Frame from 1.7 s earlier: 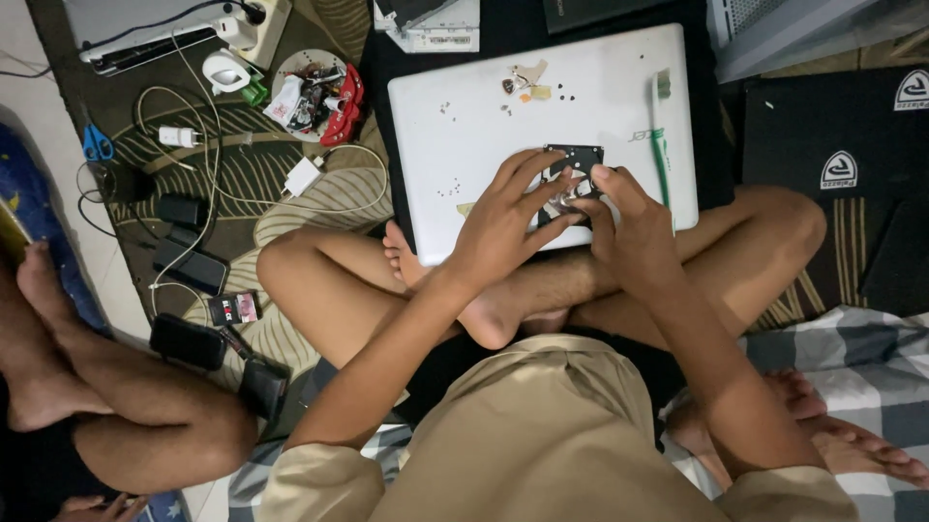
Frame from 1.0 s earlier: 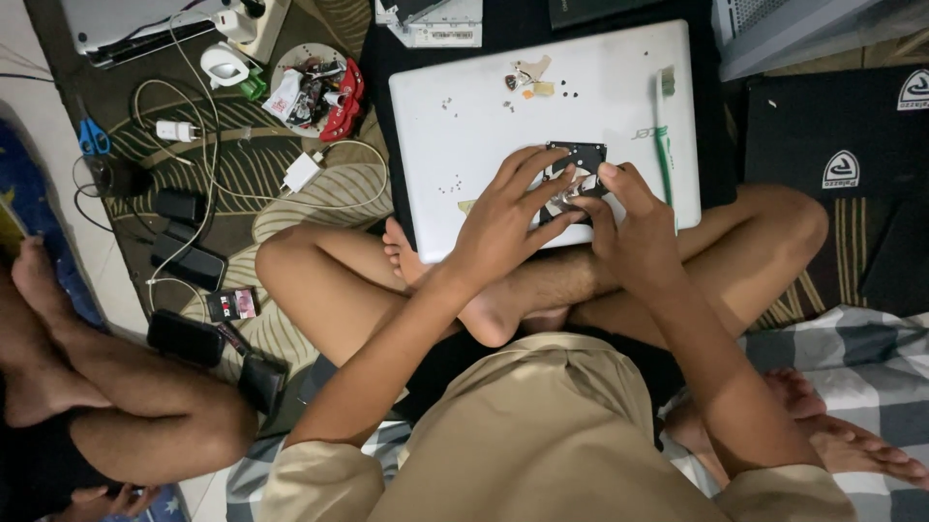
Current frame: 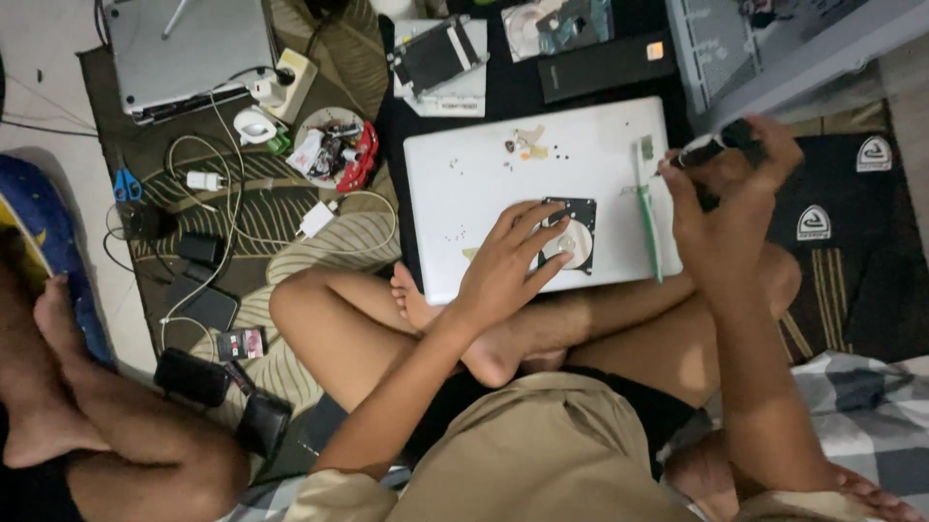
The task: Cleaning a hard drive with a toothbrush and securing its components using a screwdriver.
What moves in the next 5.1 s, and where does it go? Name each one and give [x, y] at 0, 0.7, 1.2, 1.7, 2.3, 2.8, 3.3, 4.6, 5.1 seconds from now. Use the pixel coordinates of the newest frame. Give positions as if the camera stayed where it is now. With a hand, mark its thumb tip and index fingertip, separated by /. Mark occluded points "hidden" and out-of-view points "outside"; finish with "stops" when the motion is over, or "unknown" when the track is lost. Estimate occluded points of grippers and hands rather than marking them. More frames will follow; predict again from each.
open black hard drive with silver platter: [568, 236] [568, 236] [564, 242] [575, 274] [537, 313] [534, 298] [526, 296] [524, 270] [519, 266]
green and white toothbrush: [646, 206] [646, 206] [646, 206] [652, 257] [600, 354] [584, 396] [595, 327] [587, 300] [580, 320]
black and white screwdriver: [704, 149] [586, 93] [592, 99] stops
left hand: [568, 257]/[566, 224] [573, 276]/[578, 216] [575, 277]/[576, 210] [580, 306]/[557, 220] [501, 272]/[552, 247] [464, 255]/[549, 219] [457, 256]/[549, 223] [461, 239]/[523, 199] [454, 238]/[518, 201]
right hand: [672, 170]/[753, 121] [637, 99]/[602, 72] [630, 209]/[671, 206] [630, 263]/[621, 250] [566, 312]/[581, 278] [558, 346]/[561, 344] [574, 355]/[600, 320] [597, 320]/[594, 301] [594, 342]/[599, 319]

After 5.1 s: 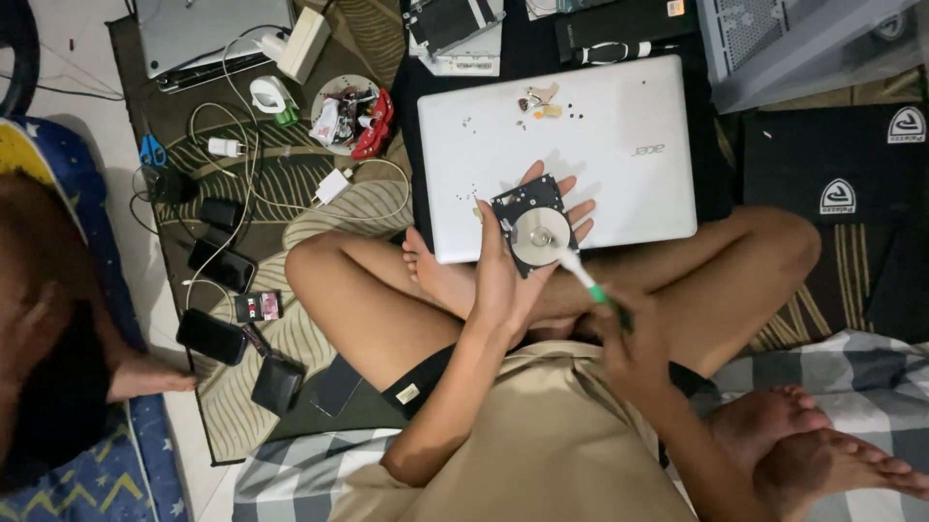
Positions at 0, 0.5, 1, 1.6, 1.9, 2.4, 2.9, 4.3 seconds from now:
open black hard drive with silver platter: [536, 225] [545, 233] [531, 249] [492, 314] [504, 297] [539, 237] [539, 232] [534, 228]
green and white toothbrush: [594, 289] [590, 302] [600, 313] [630, 193] stops
left hand: [471, 200]/[536, 166] [462, 212]/[546, 172] [463, 222]/[551, 196] [486, 334]/[491, 295] [510, 317]/[497, 285] [530, 257]/[526, 221] [528, 251]/[523, 214] [526, 247]/[520, 212]
right hand: [606, 313]/[613, 289] [546, 306]/[575, 254] [558, 306]/[575, 289] [638, 206]/[631, 182] [620, 199]/[622, 180] [611, 171]/[611, 154] [550, 121]/[551, 96] [550, 103]/[550, 95]

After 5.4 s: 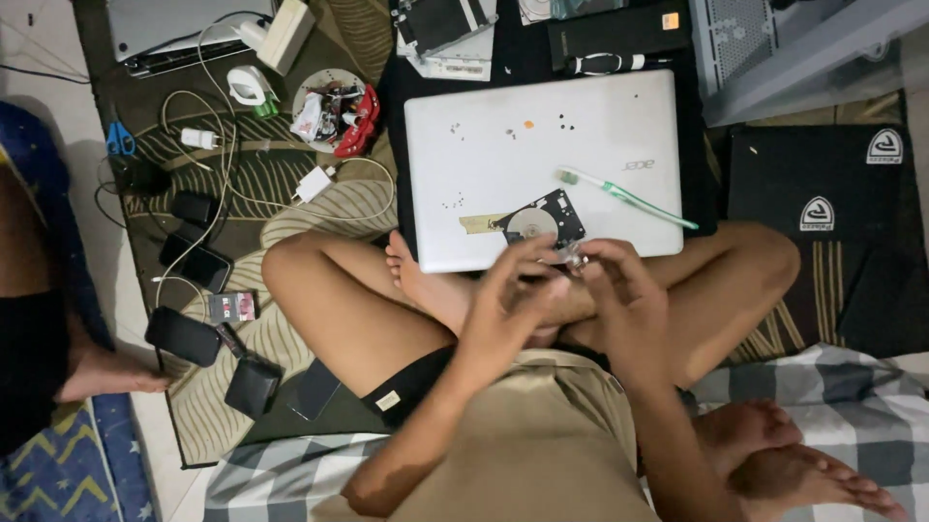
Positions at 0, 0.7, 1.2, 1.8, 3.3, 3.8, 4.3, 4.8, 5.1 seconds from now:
hard drive actuator arm with ribbon cable: [566, 257] [554, 282] [543, 276] [538, 271] [551, 281] [558, 267] [567, 265] [594, 256] [632, 250]
small curved metal bracket: [578, 257] [594, 266] [598, 270] [595, 268] [565, 291] hidden hidden hidden [557, 138]
left hand: [573, 289]/[556, 232] [551, 292]/[549, 269] [532, 276]/[537, 266] [529, 270]/[533, 261] [548, 284]/[552, 276] [539, 267]/[548, 252] [543, 268]/[549, 256] [588, 282]/[585, 269] [541, 135]/[549, 122]
right hand: [582, 267]/[576, 250] [619, 265]/[598, 273] [617, 267]/[606, 275] [612, 267]/[604, 273] [544, 308]/[585, 277] [541, 301]/[572, 263] [586, 281]/[583, 255] [619, 239]/[593, 238] [662, 244]/[638, 235]

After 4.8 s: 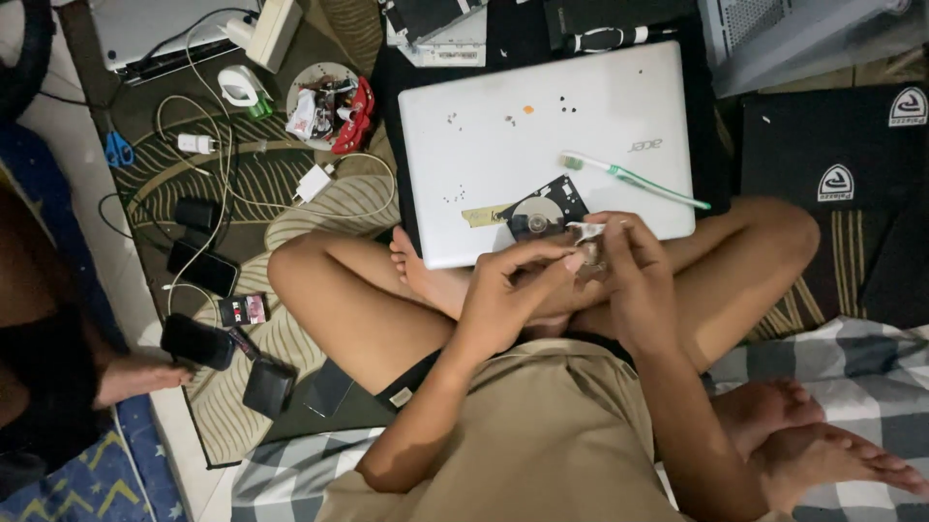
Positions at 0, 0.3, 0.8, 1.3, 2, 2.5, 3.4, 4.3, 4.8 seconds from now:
hard drive actuator arm with ribbon cable: [586, 239] [629, 228] [622, 246] [594, 208] [559, 202] [556, 203] [545, 187] stops
small curved metal bracket: hidden [541, 118] [524, 20] stops
left hand: [580, 266]/[576, 253] [524, 116]/[532, 102] [519, 31]/[518, 27] [546, 76]/[552, 58] [544, 223]/[549, 192] [549, 221]/[544, 197] [548, 216]/[539, 182] stops
right hand: [612, 220]/[586, 220] [657, 222]/[633, 214] [627, 257]/[620, 248] [589, 222]/[585, 213] [580, 209]/[570, 176] [567, 211]/[560, 192] [560, 216]/[558, 194] stops

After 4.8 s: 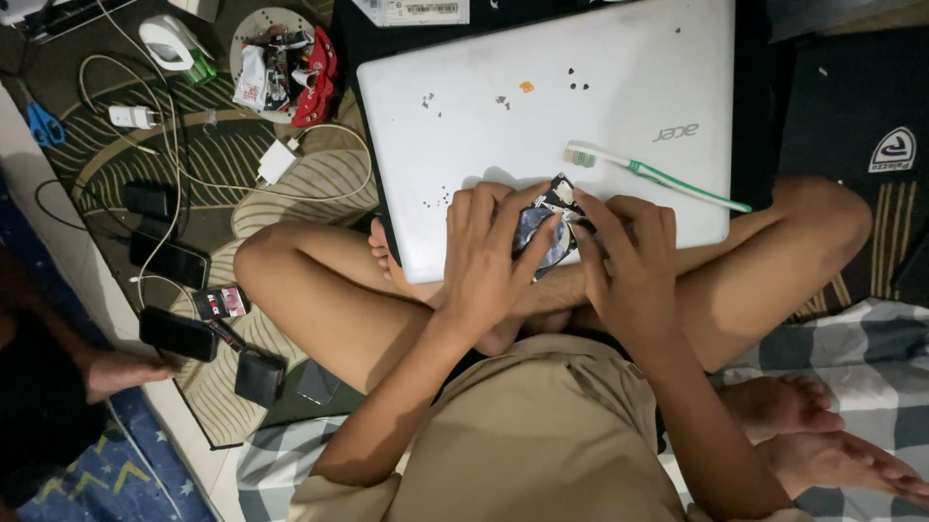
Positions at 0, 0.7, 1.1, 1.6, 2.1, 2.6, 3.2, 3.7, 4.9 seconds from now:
black and white screwdriver: outside outside outside outside [832, 22] [755, 276] [789, 278] [774, 274] [651, 206]
left hand: [557, 220]/[550, 183] [560, 222]/[550, 188] [560, 222]/[550, 189] [551, 232]/[548, 229] [553, 229]/[548, 231] [432, 217]/[430, 203] [368, 310]/[333, 272] [345, 320]/[328, 296] [311, 223]/[311, 228]
right hand: [574, 228]/[575, 193] [574, 232]/[562, 197] [593, 218]/[596, 191] [616, 19]/outside [827, 45]/outside [742, 289]/[815, 250] [775, 267]/[862, 270] [760, 268]/[842, 263] [607, 197]/[637, 185]

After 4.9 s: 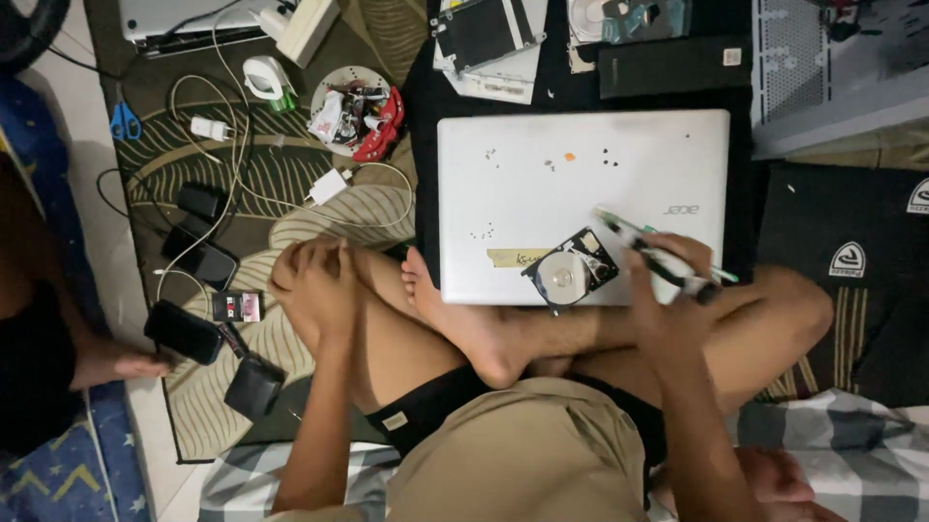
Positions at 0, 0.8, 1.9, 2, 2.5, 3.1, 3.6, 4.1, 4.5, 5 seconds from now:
black and white screwdriver: [665, 262] [596, 221] [696, 278] [697, 276] [724, 271] [722, 314] [736, 317] [738, 314] [696, 336] [697, 364]
left hand: [345, 243]/[342, 247] [340, 238]/[338, 242] [591, 265]/[589, 232] [598, 260]/[599, 238] [588, 193]/[587, 193] [571, 158]/[560, 159] [575, 156]/[569, 158] [582, 285]/[603, 289] [578, 301]/[597, 307] [588, 296]/[604, 306]
right hand: [627, 251]/[654, 243] [571, 208]/[579, 195] [674, 271]/[662, 256] [678, 269]/[664, 256] [709, 260]/[693, 249] [706, 302]/[690, 292] [721, 308]/[697, 301] [703, 320]/[841, 305] [671, 327]/[762, 365] [662, 383]/[698, 301]

